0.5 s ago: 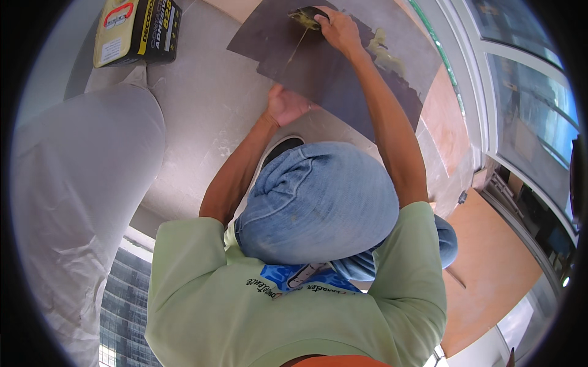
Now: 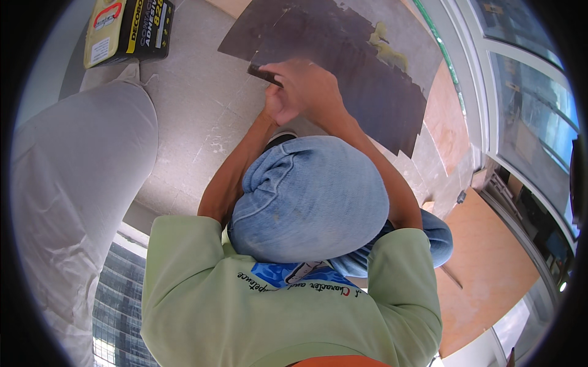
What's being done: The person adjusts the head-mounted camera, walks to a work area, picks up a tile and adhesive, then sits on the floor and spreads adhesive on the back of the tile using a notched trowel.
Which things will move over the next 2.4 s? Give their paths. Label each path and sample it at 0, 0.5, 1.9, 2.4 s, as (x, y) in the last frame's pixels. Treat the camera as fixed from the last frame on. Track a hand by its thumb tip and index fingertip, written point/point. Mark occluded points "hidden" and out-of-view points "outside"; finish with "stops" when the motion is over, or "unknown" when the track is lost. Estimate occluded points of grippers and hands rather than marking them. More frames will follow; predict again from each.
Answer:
dark laminate tile sheet: (338, 66) (329, 62) (326, 55) (327, 57)
small flat adhesive spreader: (265, 74) outside (258, 0) (267, 3)
left hand: (279, 73)/(305, 68) (272, 57)/(304, 55) (258, 51)/(283, 41) (258, 46)/(285, 37)
right hand: (281, 78)/(268, 70) outside outside outside

